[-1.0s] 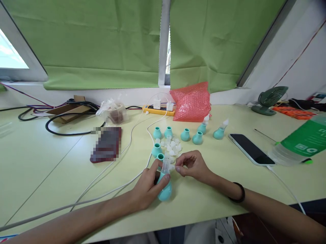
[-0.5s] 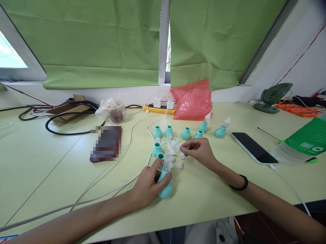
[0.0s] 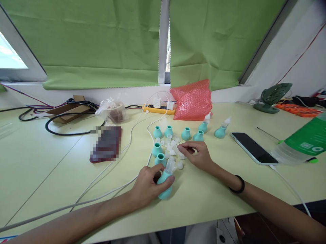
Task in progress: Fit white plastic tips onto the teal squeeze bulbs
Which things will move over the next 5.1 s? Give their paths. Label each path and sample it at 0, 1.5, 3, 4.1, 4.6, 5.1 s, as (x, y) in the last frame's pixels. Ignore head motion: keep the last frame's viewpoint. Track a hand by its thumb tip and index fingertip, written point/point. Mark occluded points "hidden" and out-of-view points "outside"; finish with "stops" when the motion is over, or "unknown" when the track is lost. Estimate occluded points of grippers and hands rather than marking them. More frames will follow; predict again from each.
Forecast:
teal squeeze bulb: (165, 186) (174, 186) (193, 143) stops
teal squeeze bulb: (220, 132) (220, 132) hidden (173, 182) (166, 182) (165, 181)
clear plastic connector tube: (170, 167) (184, 144) stops
clear plastic connector tube: (225, 125) (225, 125) hidden (180, 164) (176, 168) (177, 167)
white plastic tip: (228, 121) (228, 121) (228, 121) (187, 157) (183, 159) (181, 159)
left hand: (172, 176)/(164, 181) (175, 197)/(172, 179) (168, 182)/(173, 178) (172, 185)/(167, 163) (169, 185)/(172, 166) (169, 184)/(168, 167)
right hand: (180, 149)/(178, 149) (183, 142)/(189, 143) (195, 131)/(198, 126) (177, 179)/(186, 156) (177, 157)/(180, 161) (176, 153)/(178, 161)

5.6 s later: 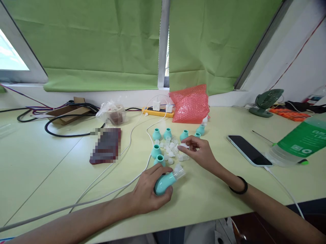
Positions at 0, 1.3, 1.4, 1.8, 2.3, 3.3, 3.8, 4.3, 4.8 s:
teal squeeze bulb: (165, 184) (162, 186) (162, 186) (165, 186) (165, 188) (165, 190) (165, 190) (165, 187) (163, 186)
clear plastic connector tube: (178, 173) (167, 169) (167, 169) (169, 167) (168, 167) (168, 167) (168, 168) (166, 164) (166, 165)
left hand: (169, 187)/(173, 173) (170, 173)/(174, 167) (169, 172)/(174, 165) (169, 171)/(171, 164) (170, 173)/(166, 167) (170, 175)/(166, 170) (169, 178)/(165, 173) (169, 172)/(164, 168) (168, 174)/(163, 169)
right hand: (180, 148)/(182, 146) (174, 171)/(170, 163) (173, 170)/(170, 163) (175, 170)/(171, 166) (174, 169)/(173, 169) (174, 173)/(173, 171) (174, 175)/(172, 170) (173, 170)/(169, 165) (174, 168)/(172, 169)

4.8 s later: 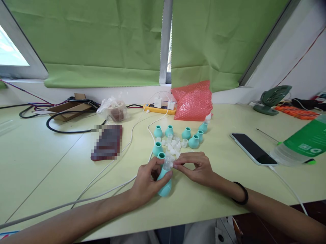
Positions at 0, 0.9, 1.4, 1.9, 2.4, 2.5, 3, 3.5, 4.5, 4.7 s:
teal squeeze bulb: (165, 184) (163, 183) (162, 184) (160, 180) (164, 179) (165, 178) (167, 180) (172, 192) (173, 192) (173, 189)
clear plastic connector tube: (168, 163) (167, 163) (167, 164) (166, 162) (173, 166) (174, 167) (176, 172) (184, 192) (193, 156) (195, 141)
left hand: (170, 172)/(164, 167) (170, 172)/(163, 168) (168, 171)/(163, 165) (166, 168)/(165, 162) (172, 174)/(169, 172) (174, 176)/(169, 173) (177, 184)/(175, 177) (177, 196)/(175, 194) (176, 195)/(180, 188) (178, 196)/(180, 182)
right hand: (176, 167)/(174, 167) (173, 168)/(172, 170) (177, 166)/(178, 169) (184, 150)/(185, 151) (180, 148)/(178, 150) (179, 148)/(177, 149) (175, 180)/(181, 179) (178, 189)/(185, 194) (192, 149)/(198, 160) (191, 141)/(197, 147)

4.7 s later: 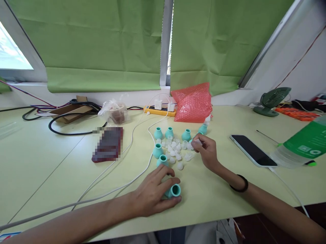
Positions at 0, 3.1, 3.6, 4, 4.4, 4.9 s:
teal squeeze bulb: (173, 190) (175, 183) (175, 183) (175, 182) (176, 186) (173, 176)
left hand: (178, 198)/(180, 184) (172, 192)/(184, 187) (171, 193)/(184, 187) (176, 188)/(181, 178) (176, 190)/(182, 182) (173, 183)/(178, 177)

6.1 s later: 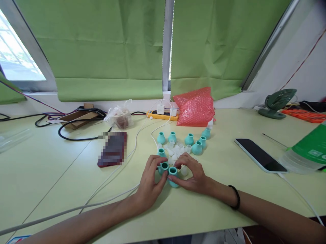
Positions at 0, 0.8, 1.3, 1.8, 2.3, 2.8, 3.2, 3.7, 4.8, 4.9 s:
teal squeeze bulb: (174, 177) (179, 173) (179, 174) (178, 171) (177, 174) (177, 174) (177, 174) hidden (175, 172) (175, 169)
teal squeeze bulb: (206, 134) (206, 134) (206, 134) (206, 134) (206, 134) (206, 134) (214, 128) (184, 177) (175, 203) (175, 202)
white plastic tip: (211, 123) (211, 123) (211, 123) (211, 123) (211, 123) (211, 123) (219, 117) (171, 178) (166, 195) (165, 194)
left hand: (166, 171)/(168, 162) (165, 172)/(162, 167) (165, 176)/(166, 176) (167, 174)/(167, 167) (168, 172)/(171, 165) (168, 179)/(175, 171) (169, 183)/(175, 170) (173, 189)/(180, 168) (169, 203)/(176, 195) (171, 203)/(177, 196)
right hand: (172, 176)/(175, 169) (171, 175)/(171, 166) (170, 178)/(174, 171) (170, 176)/(172, 166) (184, 158)/(186, 144) (205, 129)/(214, 118) (210, 126)/(208, 127) (180, 176)/(180, 176) (177, 170)/(170, 160) (173, 173)/(166, 161)

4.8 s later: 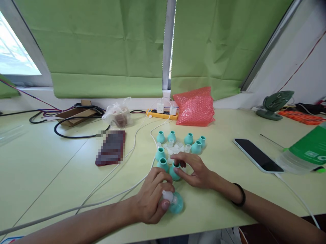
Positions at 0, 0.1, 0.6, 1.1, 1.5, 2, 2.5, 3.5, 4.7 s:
teal squeeze bulb: (176, 171) (175, 169) (175, 172) (217, 134) (211, 140) stops
teal squeeze bulb: (176, 203) (176, 203) (176, 205) (176, 204) (176, 205) (164, 182) (168, 186) (161, 180) (161, 175)
teal squeeze bulb: (162, 165) (162, 165) (163, 166) (210, 128) (206, 133) stops
white plastic tip: (168, 196) (167, 195) (167, 199) (167, 197) (167, 198) (168, 179) (180, 175) (173, 172) (173, 164)
left hand: (169, 203)/(176, 195) (171, 204)/(177, 196) (171, 207)/(176, 198) (171, 208)/(176, 198) (171, 206)/(176, 196) (170, 183)/(173, 174) (176, 185)/(177, 181) (170, 169)/(166, 167) (168, 167)/(173, 163)
right hand: (177, 169)/(170, 159) (173, 173)/(166, 160) (171, 169)/(171, 167) (213, 128)/(214, 127) (210, 132)/(211, 129) (196, 146)/(195, 142) (176, 177)/(173, 172) (174, 175)/(168, 170) (173, 171)/(172, 170)

